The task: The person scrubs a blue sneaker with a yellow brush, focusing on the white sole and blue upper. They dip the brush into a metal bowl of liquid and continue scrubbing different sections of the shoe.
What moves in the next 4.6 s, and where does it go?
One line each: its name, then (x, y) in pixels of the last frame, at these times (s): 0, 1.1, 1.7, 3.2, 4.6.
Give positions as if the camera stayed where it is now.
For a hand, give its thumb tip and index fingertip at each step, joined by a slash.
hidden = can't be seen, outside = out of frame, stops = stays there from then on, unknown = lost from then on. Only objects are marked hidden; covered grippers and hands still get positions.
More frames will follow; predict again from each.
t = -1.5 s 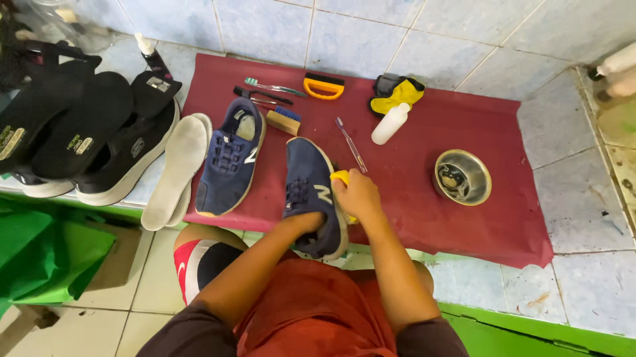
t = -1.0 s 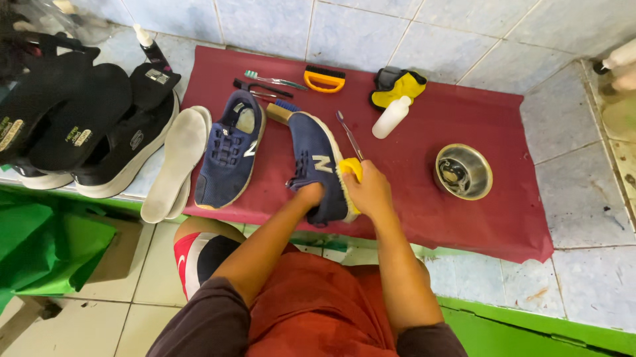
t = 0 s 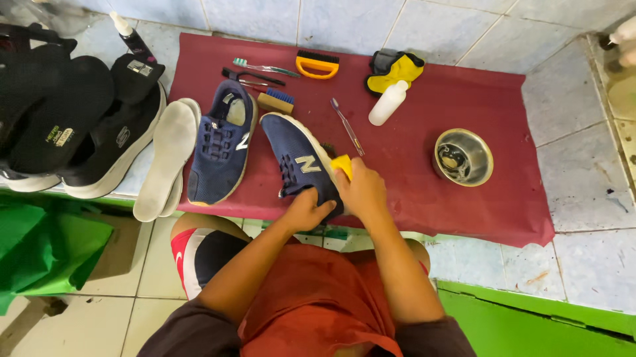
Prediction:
yellow scrub brush with white bristles: (342, 166) (338, 161) (333, 142) (354, 187) (368, 214)
left hand: (332, 209)/(332, 207) (336, 206)/(329, 207) (340, 205)/(329, 205) (339, 202)/(330, 203) (348, 216)/(339, 207)
right hand: (338, 177)/(352, 178) (333, 170)/(348, 169) (327, 149)/(342, 150) (350, 195)/(365, 199) (364, 224)/(375, 233)

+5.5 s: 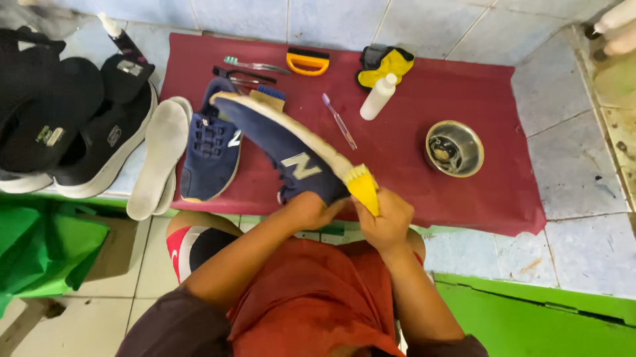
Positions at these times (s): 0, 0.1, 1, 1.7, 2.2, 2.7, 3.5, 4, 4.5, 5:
navy blue sneaker with white N logo: (286, 151) (293, 142) (283, 133) (272, 145) (289, 143) (269, 136) (294, 127) (293, 145) (293, 145) (300, 145)
yellow scrub brush with white bristles: (363, 188) (353, 184) (339, 178) (370, 185) (356, 195) (374, 182) (387, 187) (321, 148) (307, 130) (277, 86)
left hand: (353, 204)/(335, 212) (350, 204)/(335, 207) (336, 196)/(329, 198) (328, 176)/(329, 179) (346, 179)/(343, 192) (326, 173)/(329, 172) (334, 192)/(335, 187) (337, 196)/(338, 188) (330, 194)/(332, 183) (331, 195)/(330, 189)
right hand: (355, 197)/(373, 211) (351, 191)/(365, 210) (336, 191)/(357, 204) (369, 193)/(383, 210) (357, 201)/(370, 219) (369, 191)/(384, 209) (392, 198)/(398, 211) (319, 159)/(334, 159) (305, 141)/(318, 139) (275, 95)/(288, 92)

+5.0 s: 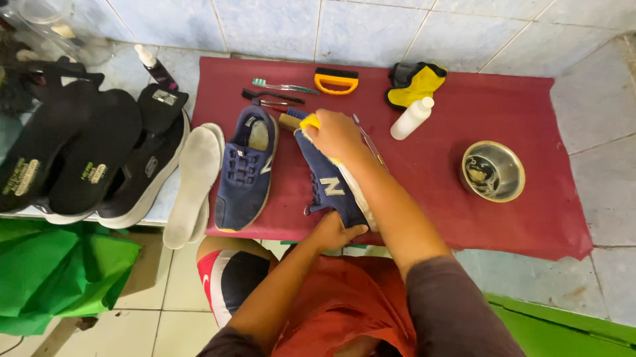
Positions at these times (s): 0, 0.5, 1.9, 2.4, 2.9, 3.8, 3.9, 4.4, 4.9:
navy blue sneaker with white N logo: (333, 180) (326, 186) (346, 204) (343, 203) (359, 211) (362, 197) (372, 203) (373, 199) (373, 204)
yellow scrub brush with white bristles: (310, 124) (349, 183) (400, 242) (410, 239) (441, 219) (432, 214) (419, 215) (425, 217) (435, 207)
left hand: (366, 233)/(363, 226) (370, 238)/(376, 222) (396, 236)/(395, 240) (377, 223)/(372, 239) (381, 224)/(376, 235) (385, 216)/(390, 199) (404, 220)/(409, 209) (405, 221)/(409, 213) (413, 213)/(410, 218)
right hand: (309, 134)/(320, 129) (345, 193)/(361, 192) (397, 250)/(414, 267) (405, 249)/(423, 263) (453, 229)/(450, 244) (437, 237)/(441, 239) (411, 235)/(427, 237) (421, 232)/(434, 237) (426, 224)/(442, 224)

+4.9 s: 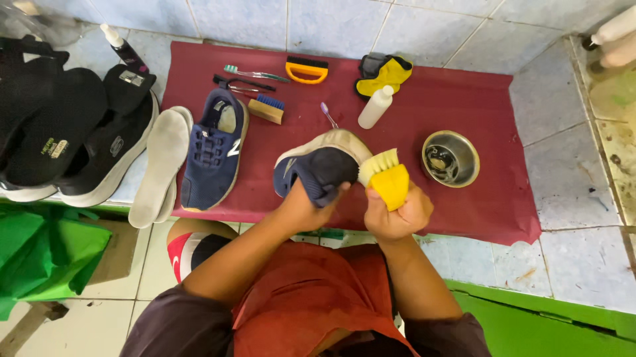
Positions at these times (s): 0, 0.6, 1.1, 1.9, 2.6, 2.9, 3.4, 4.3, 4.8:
navy blue sneaker with white N logo: (320, 167) (320, 160) (332, 171) (323, 186) (327, 186) stops
yellow scrub brush with white bristles: (386, 178) (385, 194) (383, 181) (356, 179) (335, 149) (313, 127) (331, 148) (328, 145) (382, 163)
left hand: (354, 175)/(355, 181) (319, 158)/(328, 159) (328, 165)/(329, 159) (331, 167)/(320, 156) (324, 162)/(323, 159) (325, 162)/(325, 158) (324, 160)/(323, 155) (323, 165)/(321, 160) (322, 166)/(321, 162)
right hand: (376, 193)/(393, 195) (392, 202)/(397, 218) (381, 192)/(391, 206) (357, 178)/(369, 182) (334, 157)/(351, 157) (308, 135)/(326, 136) (327, 158)/(344, 158) (328, 156)/(344, 154) (378, 159)/(393, 164)

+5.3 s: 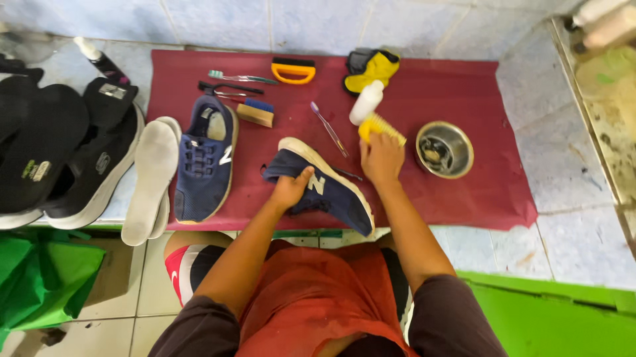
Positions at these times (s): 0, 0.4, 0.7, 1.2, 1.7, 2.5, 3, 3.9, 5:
navy blue sneaker with white N logo: (321, 186) (319, 190) (320, 189) (309, 191) (310, 191) (312, 191) (311, 192) (309, 194) (313, 253)
yellow scrub brush with white bristles: (381, 130) (374, 144) stops
clear toothbrush with purple head: (329, 129) (322, 120) (323, 114) (322, 183) (332, 176) (329, 162) (332, 151) (335, 124) (320, 143)
thin black detailing brush: (348, 175) (348, 175) (348, 175) (348, 175) (348, 175) (348, 175) (348, 175) (348, 175) (365, 167)
left hand: (314, 170)/(311, 163) (312, 174)/(308, 167) (312, 173)/(310, 164) (316, 174)/(316, 160) (319, 175)/(319, 164) (321, 175)/(321, 162) (320, 175)/(321, 163) (318, 177)/(317, 166) (310, 231)/(318, 222)
right hand: (362, 142)/(371, 144) (332, 140)/(336, 132) (338, 133)/(338, 131) (339, 184)/(343, 182) (342, 175)/(352, 174) (336, 160)/(345, 156) (337, 150)/(346, 149) (342, 125)/(349, 129) (330, 192)/(362, 190)

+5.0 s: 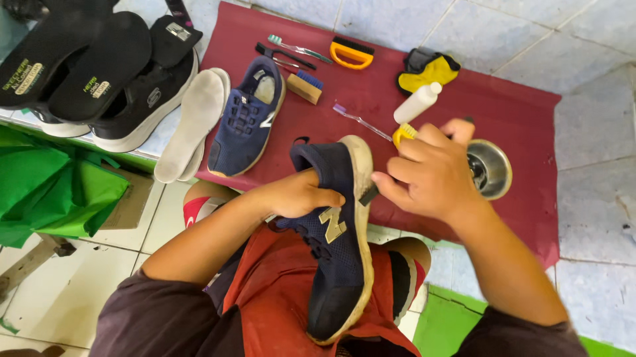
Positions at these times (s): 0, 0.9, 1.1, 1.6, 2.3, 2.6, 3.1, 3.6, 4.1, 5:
navy blue sneaker with white N logo: (336, 233) (362, 257) (367, 260) (369, 263) (364, 257) (363, 261) (328, 168) (279, 109) (266, 44) (289, 59)
thin black detailing brush: (412, 162) (489, 202) (491, 215) (516, 184) (540, 194) (474, 200) (437, 192) (375, 180) (356, 160) (356, 160)
left hand: (339, 211)/(348, 205) (369, 251)/(360, 254) (374, 256)/(362, 259) (375, 264)/(366, 268) (371, 260)/(360, 268) (369, 255)/(367, 260) (324, 170)/(337, 138) (215, 67)/(268, 63) (235, 63)/(259, 30) (204, 50)/(276, 28)
right hand: (375, 176)/(406, 182) (439, 237)/(453, 235) (586, 193)/(554, 215) (444, 230)/(466, 238) (451, 216)/(480, 253) (442, 195)/(473, 211) (484, 172)/(447, 185) (370, 188)/(370, 180) (357, 199)/(366, 181) (382, 246)/(384, 240)

